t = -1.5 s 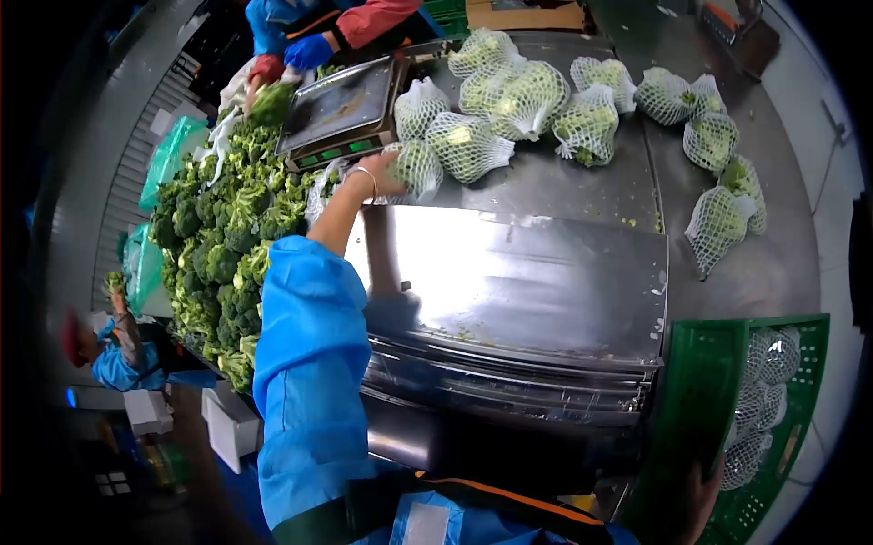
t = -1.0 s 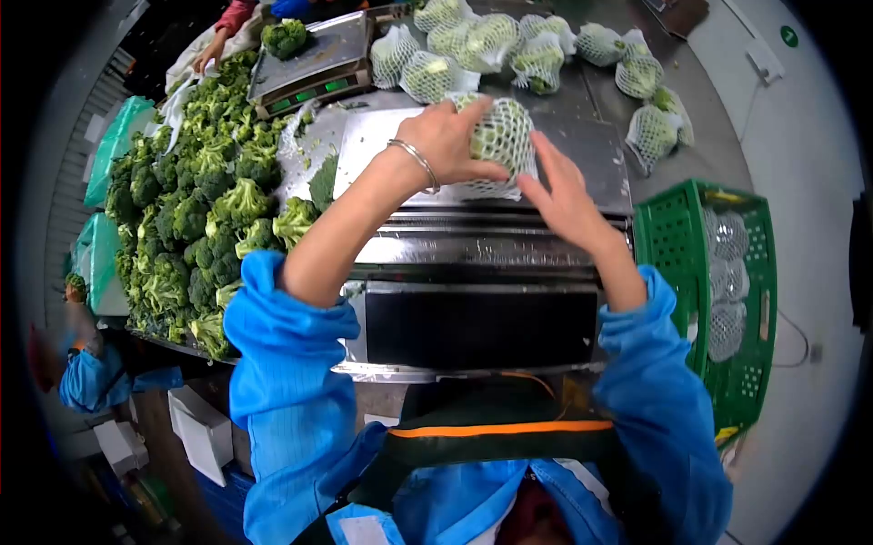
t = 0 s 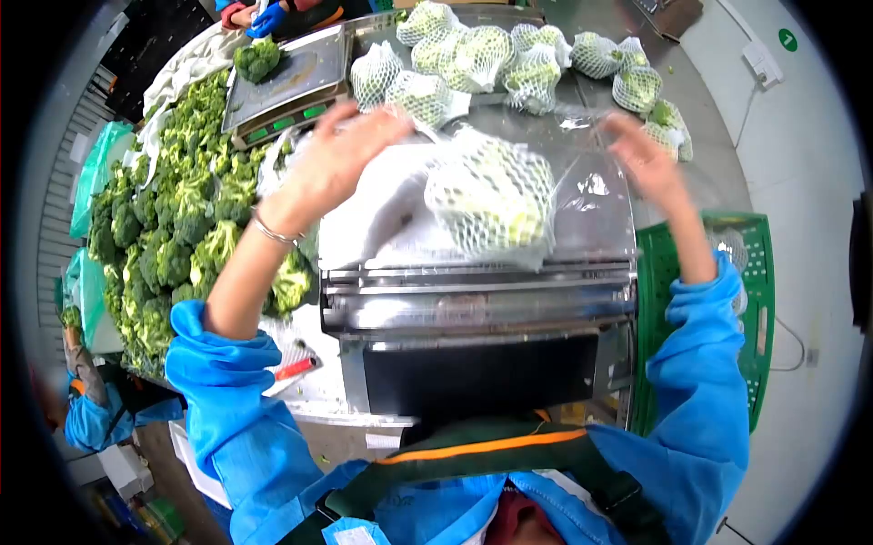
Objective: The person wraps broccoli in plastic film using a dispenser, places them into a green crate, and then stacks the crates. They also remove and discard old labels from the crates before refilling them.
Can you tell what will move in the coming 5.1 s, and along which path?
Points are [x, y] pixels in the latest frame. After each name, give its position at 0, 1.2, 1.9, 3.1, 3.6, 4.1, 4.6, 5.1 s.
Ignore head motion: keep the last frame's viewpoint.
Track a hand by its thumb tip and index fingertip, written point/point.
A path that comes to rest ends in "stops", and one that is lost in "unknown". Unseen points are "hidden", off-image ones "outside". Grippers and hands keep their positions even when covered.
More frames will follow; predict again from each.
broccoli in white foam net: [491, 195] [510, 402] [512, 461] [709, 351] hidden hidden hidden hidden
broccoli in white foam net: [532, 78] [532, 78] hidden [545, 86] [484, 201] [468, 203] [468, 203] [491, 260]
clear plastic wrapping film: [498, 157] [508, 398] hidden hidden [510, 308] [486, 307] [482, 157] [493, 259]
left hand: [367, 151]/[405, 127] [420, 405]/[430, 407] [489, 432]/[493, 431] [557, 87]/[541, 64] [510, 210]/[465, 156] [383, 311]/[377, 315] [329, 152]/[345, 133] [439, 317]/[456, 227]
right hand: [617, 152]/[610, 122] [594, 410]/[582, 412] [537, 432]/[524, 433] [713, 350]/[724, 342] [683, 283]/[683, 257] [586, 317]/[590, 321] [629, 126]/[619, 108] [543, 310]/[531, 234]

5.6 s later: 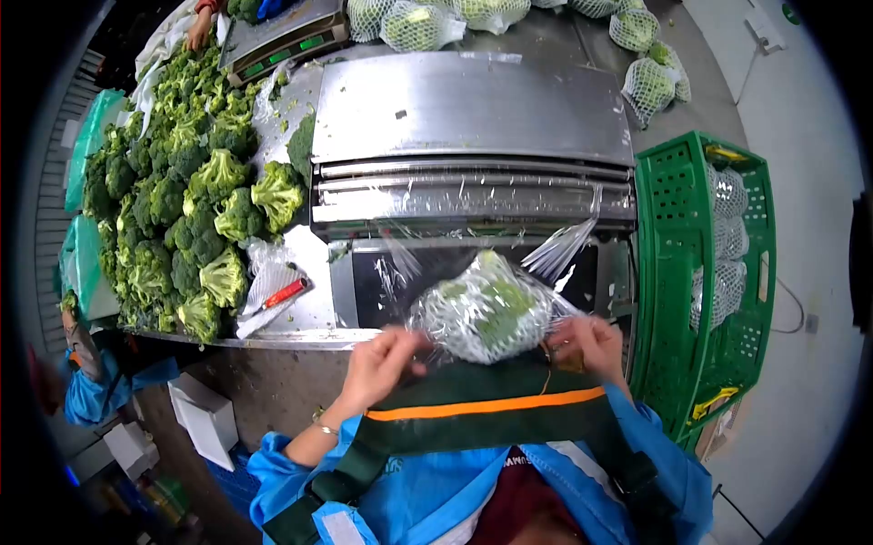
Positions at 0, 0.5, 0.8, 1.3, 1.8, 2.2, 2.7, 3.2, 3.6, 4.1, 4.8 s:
broccoli in white foam net: [482, 311] [479, 354] [515, 358] [699, 318] [711, 281] [723, 244] hidden hidden hidden hidden hidden
broccoli in white foam net: [491, 11] [491, 11] [491, 11] [491, 11] [491, 11] [499, 3] [526, 8] [480, 83] [480, 83] [480, 83] [509, 180]
clear plastic wrapping film: [482, 283] [476, 192] hidden hidden hidden hidden hidden [486, 194] [487, 189] [490, 64] [516, 169]
left hand: [407, 339]/[415, 330] [426, 344]/[427, 343] [501, 318]/[500, 306] [616, 394]/[657, 354] [724, 162]/[716, 174] [509, 21]/outside outside [368, 189]/[345, 176] [405, 189]/[380, 199] [272, 27]/[308, 25] [460, 231]/[476, 108]
right hand: [572, 326]/[558, 323] [526, 335]/[519, 334] [597, 367]/[558, 335] [727, 312]/[705, 309] [689, 303]/[697, 295] [704, 258]/[705, 259] [713, 243]/[722, 227] [609, 166]/[626, 166] [575, 193]/[592, 198] [746, 64]/[730, 55] [529, 116]/[477, 127]

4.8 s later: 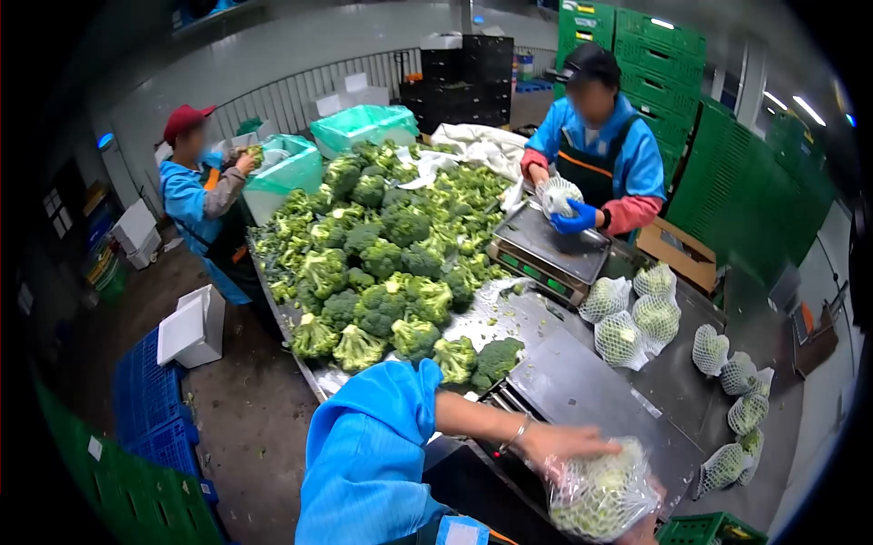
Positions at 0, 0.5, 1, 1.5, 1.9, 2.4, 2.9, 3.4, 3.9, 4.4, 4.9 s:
broccoli in white foam net: [600, 490] [522, 542] outside outside hidden hidden hidden hidden hidden hidden hidden
broccoli in white foam net: [621, 341] [621, 341] [621, 341] [621, 341] [621, 341] [621, 346] [650, 400] [622, 440] stops
clear plastic wrapping film: [597, 484] [539, 526] [558, 482] hidden hidden hidden hidden [570, 486] [579, 476] [617, 480] [613, 440]
left hand: [558, 497]/[618, 444] [483, 527]/[476, 529] [429, 508]/[430, 520] outside outside [622, 350]/[634, 327] [648, 380]/[670, 392] [536, 448]/[517, 432] [535, 433]/[543, 434] [578, 392]/[584, 400] [588, 434]/[636, 397]
right hand: [637, 466]/[608, 452] outside/[551, 541] outside outside unknown

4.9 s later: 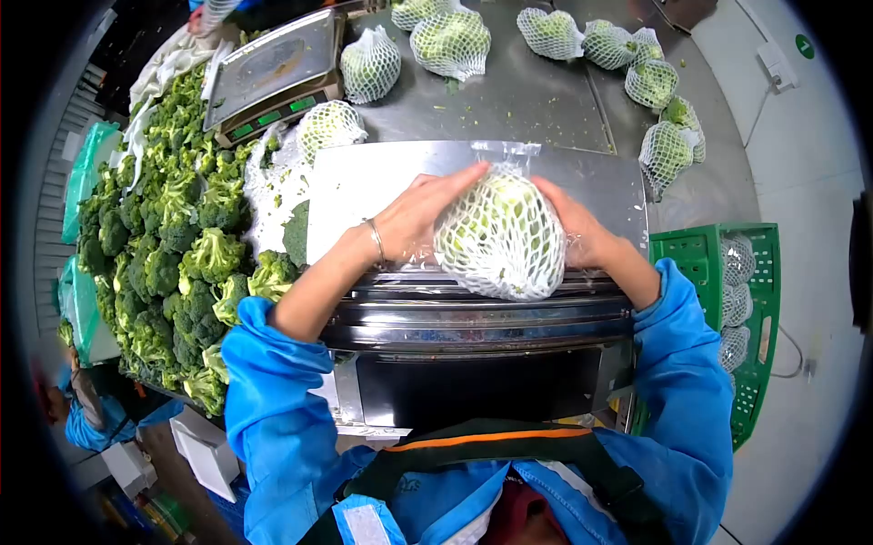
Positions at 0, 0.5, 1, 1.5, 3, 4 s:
broccoli in white foam net: [501, 234] [520, 436] [503, 445] [493, 472] hidden hidden
broccoli in white foam net: [129, 212] [129, 212] [129, 212] [129, 212] [547, 275] [453, 261]
clear plastic wrapping film: [501, 229] [499, 378] [497, 438] hidden [507, 345] [477, 212]
left hand: [453, 263]/[478, 168] [450, 476]/[469, 428] [385, 428]/[400, 438] [502, 433]/[518, 446] [485, 260]/[524, 193] [319, 209]/[346, 179]
right hand: [535, 259]/[534, 182] [554, 472]/[542, 427] [609, 429]/[591, 442] [555, 477]/[538, 446] [668, 310]/[669, 290] [690, 179]/[678, 161]

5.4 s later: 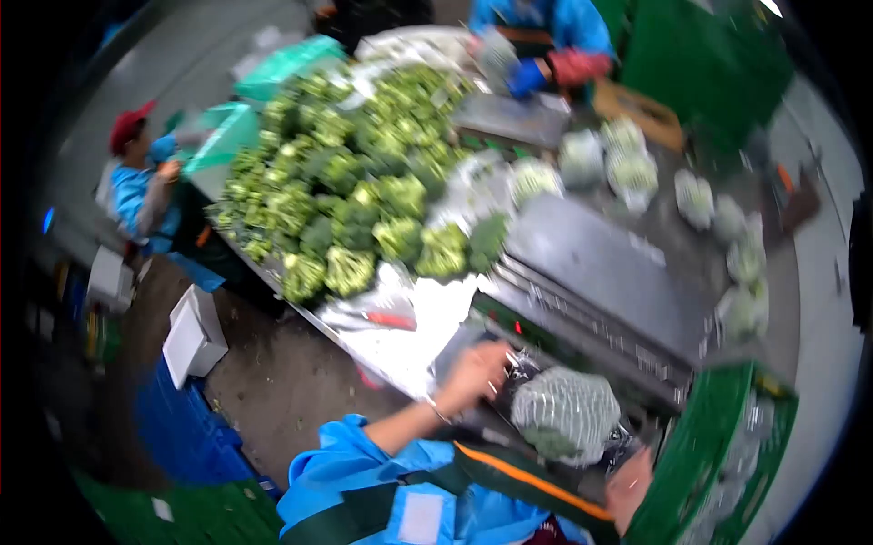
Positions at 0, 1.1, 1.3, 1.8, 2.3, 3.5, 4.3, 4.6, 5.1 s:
broccoli in white foam net: [565, 416] outside outside outside [674, 544] [674, 544] hidden hidden hidden
broccoli in white foam net: [495, 59] [495, 59] [495, 59] [495, 59] [495, 59] [606, 200] [631, 200] [608, 198] [623, 196]
clear plastic wrapping film: [565, 413] hidden hidden hidden hidden [596, 348] stops
left hand: [502, 351]/[507, 359] [699, 420]/[711, 408] [707, 376]/[715, 367] [696, 544]/[717, 535] [686, 521]/[690, 526] [621, 192]/[614, 172] [645, 144]/[656, 137] [573, 226]/[588, 227] [408, 313]/[474, 307]
right hand: [628, 463]/[619, 465] outside outside [720, 538]/[708, 530] [707, 539]/outside [711, 528]/[714, 530] [726, 318]/[736, 302] [624, 220]/[631, 194] [619, 184]/[624, 165]

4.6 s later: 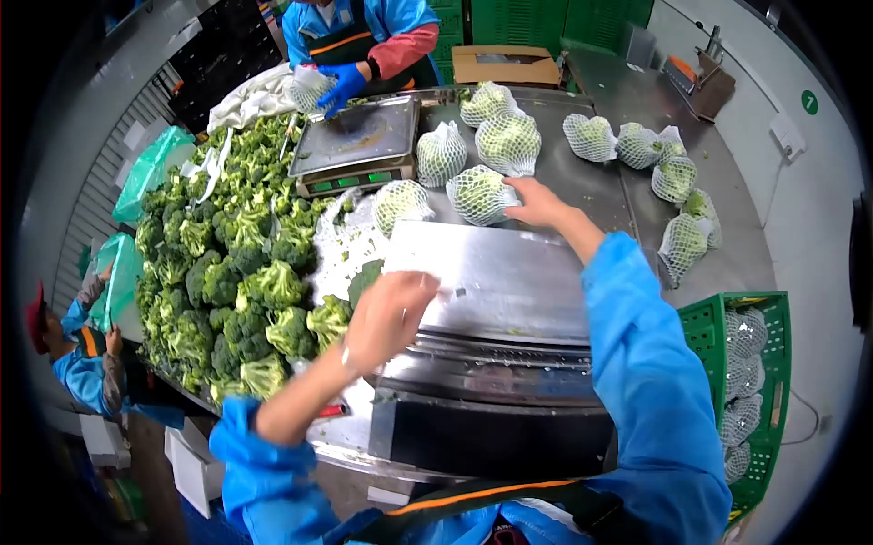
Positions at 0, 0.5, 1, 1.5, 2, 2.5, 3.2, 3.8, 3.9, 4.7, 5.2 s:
broccoli in white foam net: [482, 195] [496, 186] [552, 279] stops
clear plastic wrapping film: [529, 369] [529, 369] [529, 369] [529, 356] [520, 369] [526, 354] [535, 377] [546, 356] [551, 356] [570, 353] [568, 352]
left hand: [418, 298]/[437, 292] [261, 516]/[312, 490] [417, 398]/[420, 377] [449, 376]/[465, 364] [430, 367]/[430, 358] [421, 359]/[441, 353] [412, 385]/[421, 386] [478, 362]/[493, 347] [484, 362]/[500, 349] [524, 359]/[524, 354] [529, 364]/[533, 354]
right hand: [509, 213]/[507, 177] [483, 180]/[483, 152] [646, 355]/[659, 343] [618, 374]/[610, 369] [627, 392]/[624, 388] [619, 370]/[616, 363] [664, 405]/[660, 401] [618, 375]/[608, 359] [629, 372]/[614, 360] stops

